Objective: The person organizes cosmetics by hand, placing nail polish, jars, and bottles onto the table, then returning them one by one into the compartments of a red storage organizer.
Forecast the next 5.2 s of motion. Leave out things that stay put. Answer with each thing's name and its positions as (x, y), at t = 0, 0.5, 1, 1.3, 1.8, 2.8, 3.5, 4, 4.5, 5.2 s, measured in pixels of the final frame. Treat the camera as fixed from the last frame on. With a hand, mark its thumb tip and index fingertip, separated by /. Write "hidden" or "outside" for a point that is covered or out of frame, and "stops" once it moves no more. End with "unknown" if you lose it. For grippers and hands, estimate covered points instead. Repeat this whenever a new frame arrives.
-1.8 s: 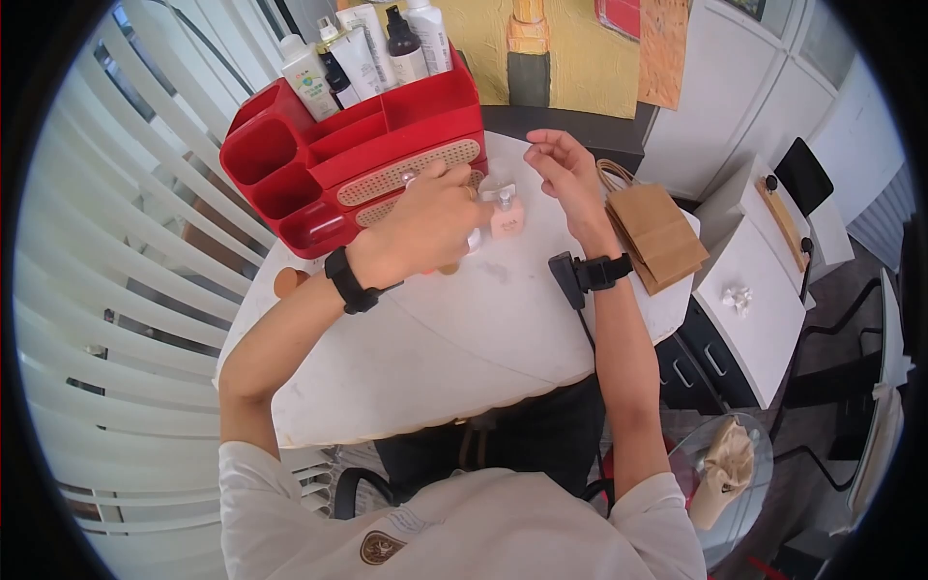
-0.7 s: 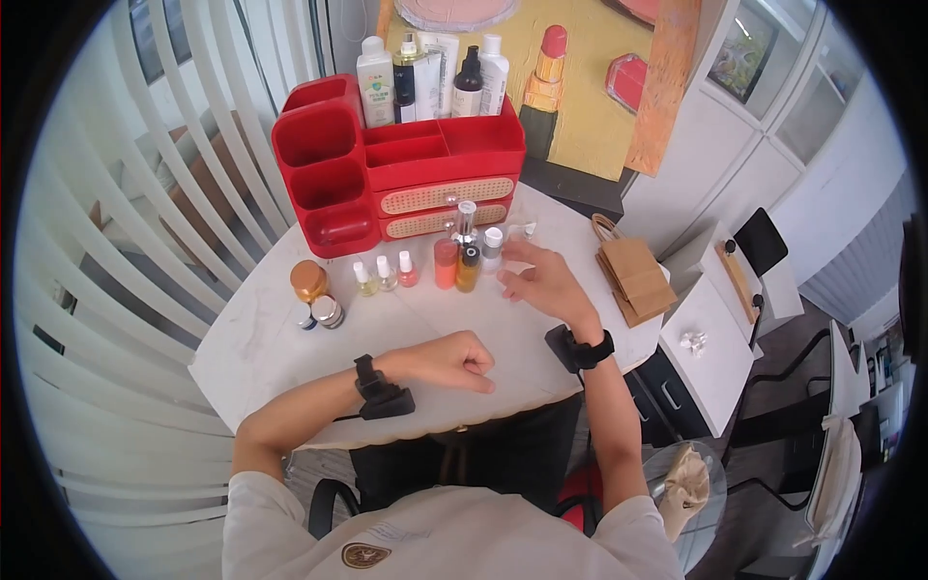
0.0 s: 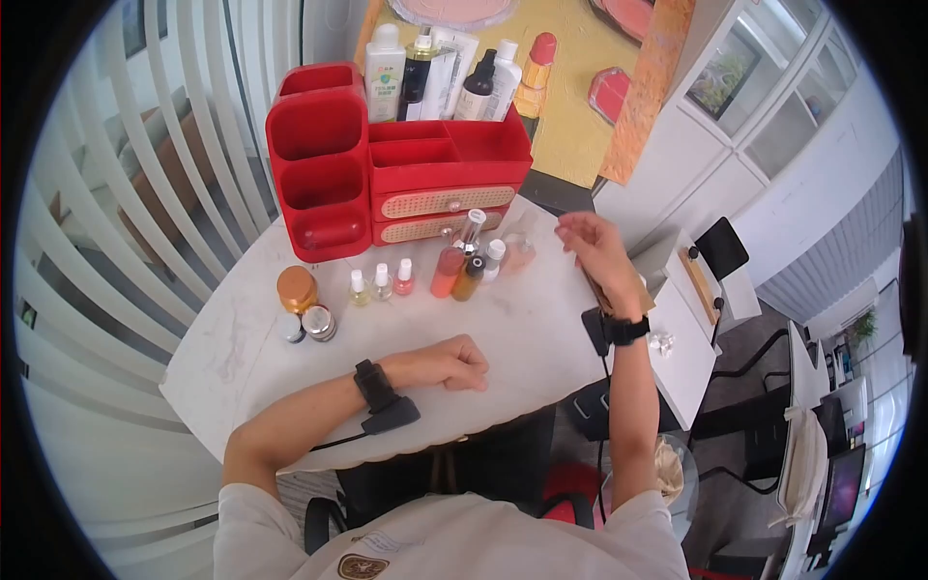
amber jar with gold lid: (297, 289) (297, 289) (297, 289) (297, 289) (284, 289) (476, 135) (469, 133) (466, 128) (459, 125) (457, 121)
right hand: (560, 233)/(558, 224) (534, 219)/(538, 195) (385, 286)/(375, 261) (305, 288)/(295, 272) (294, 294)/(283, 278) (485, 133)/(482, 109) (468, 127)/(486, 110) (476, 130)/(479, 107) (485, 118)/(495, 100) (476, 235)/(475, 210)

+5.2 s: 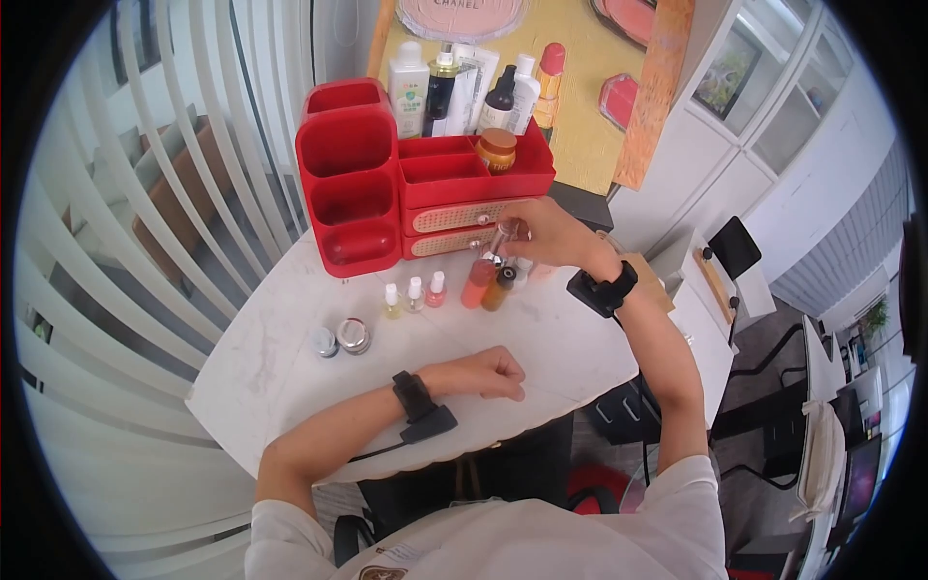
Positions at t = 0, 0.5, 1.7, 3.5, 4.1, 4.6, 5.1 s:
amber jar with gold lid: (496, 149) (496, 149) (496, 149) (524, 153) (529, 159) stops
silver spray bottle: (496, 245) (553, 127) (494, 124) stops
right hand: (506, 249)/(504, 225) (574, 87)/(575, 89) (496, 104)/(503, 90) (523, 139)/(537, 124) (525, 152)/(534, 141) (529, 225)/(527, 205) (548, 207)/(549, 192)

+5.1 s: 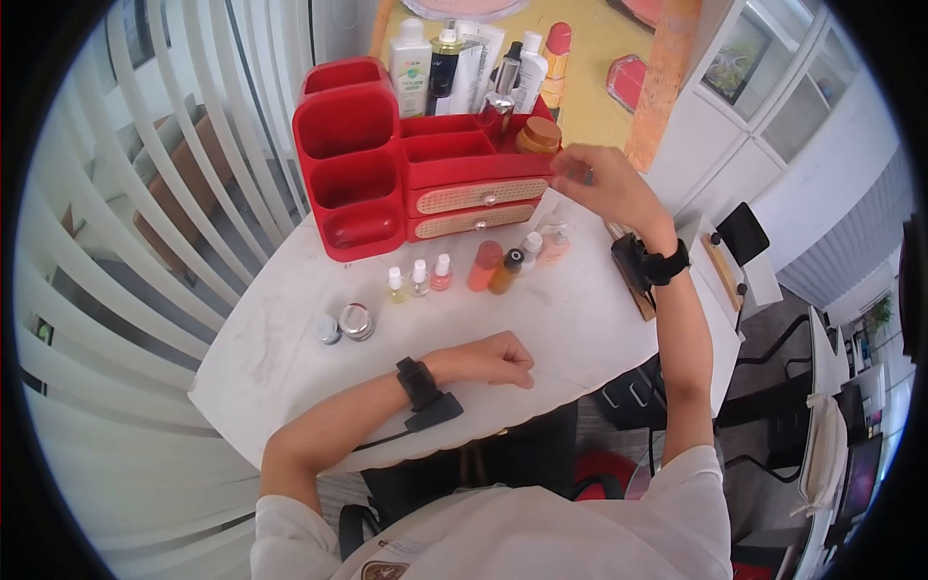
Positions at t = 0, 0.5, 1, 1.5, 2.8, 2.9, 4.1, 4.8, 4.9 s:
frosted white bottle: (545, 209) (549, 207) (566, 80) (529, 107) stops
pale pink perfume bottle: (552, 245) (552, 245) (552, 245) (552, 245) (589, 180) (569, 130) (508, 135) stops
right hand: (557, 187)/(557, 171) (564, 208)/(568, 179) (584, 59)/(611, 33) (536, 85)/(560, 59) (601, 162)/(613, 135) (593, 109)/(609, 83) (513, 121)/(521, 94) (548, 108)/(553, 94) (557, 114)/(562, 102)

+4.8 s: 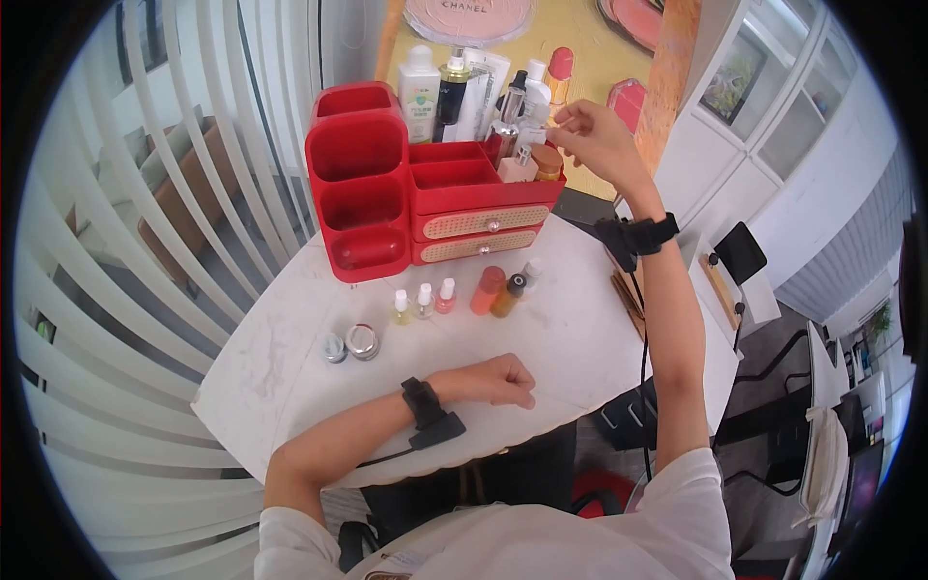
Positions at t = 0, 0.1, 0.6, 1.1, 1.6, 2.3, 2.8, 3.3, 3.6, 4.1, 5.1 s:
coral bottle: (487, 290) (487, 290) (487, 290) (487, 290) (472, 136) (418, 139) stops
yellow oil bottle with black cap: (509, 296) (509, 296) (509, 296) (509, 296) (509, 296) (509, 296) (505, 294) (470, 123) (443, 137) stops
small white pump bottle: (528, 275) (528, 275) (528, 275) (528, 275) (528, 275) (528, 275) (528, 275) (528, 275) (528, 275) (528, 275) (477, 129)
right hand: (552, 137)/(557, 123) (560, 143)/(565, 131) (536, 179)/(545, 156) (496, 292)/(482, 265) (477, 123)/(498, 88) (445, 141)/(461, 114) (520, 293)/(507, 269) (491, 114)/(506, 79) (447, 125)/(461, 93) (521, 181)/(533, 169) (478, 115)/(490, 84)

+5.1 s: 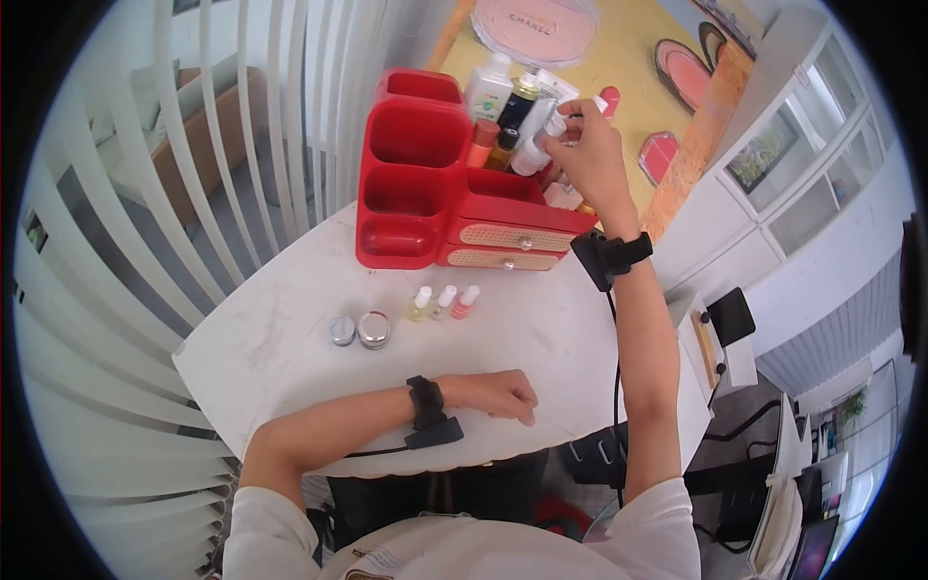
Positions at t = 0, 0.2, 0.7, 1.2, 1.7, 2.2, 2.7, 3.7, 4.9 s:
pink nail polish: (464, 303) (464, 303) (464, 303) (486, 275) (488, 172) (482, 180) stops
clear nail polish: (442, 303) (442, 303) (442, 303) (442, 303) (442, 303) (442, 303) (494, 253) (506, 185) (506, 185)
yellow nail polish: (419, 304) (419, 304) (419, 304) (419, 304) (419, 304) (419, 304) (419, 304) (419, 304) (528, 189)
right hand: (546, 138)/(563, 112) (528, 152)/(544, 123) (489, 255)/(483, 227) (503, 267)/(504, 253) (495, 166)/(499, 150) (470, 273)/(466, 249) (506, 248)/(509, 233) (449, 286)/(445, 257) (539, 191)/(541, 172)

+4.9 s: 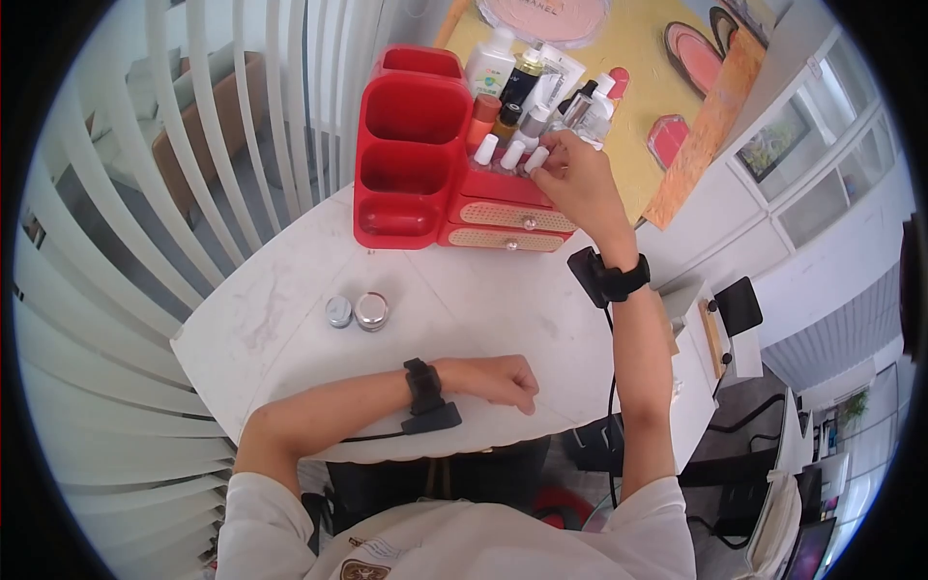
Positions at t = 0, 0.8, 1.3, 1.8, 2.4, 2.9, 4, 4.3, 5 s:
dark jar with shiny silver lid: (371, 310) (371, 310) (371, 310) (370, 318) (503, 255) (613, 155) stops
small blue jar with silver lid: (339, 312) (339, 312) (339, 312) (339, 312) (339, 312) (339, 312) (339, 312) (339, 317) (398, 304)
left hand: (531, 410)/(500, 392) (517, 405)/(510, 392) (399, 341)/(399, 301) (362, 349)/(368, 297) (522, 274)/(525, 234) (631, 173)/(628, 146) (351, 336)/(320, 289) (363, 346)/(350, 301) (415, 316)/(417, 289)
right hand: (543, 168)/(546, 148) (623, 244)/(602, 236) (611, 246)/(597, 243) (611, 248)/(597, 245) (614, 245)/(598, 242) (614, 246)/(599, 242) (614, 246)/(596, 240) (610, 247)/(594, 241) (629, 257)/(611, 252)

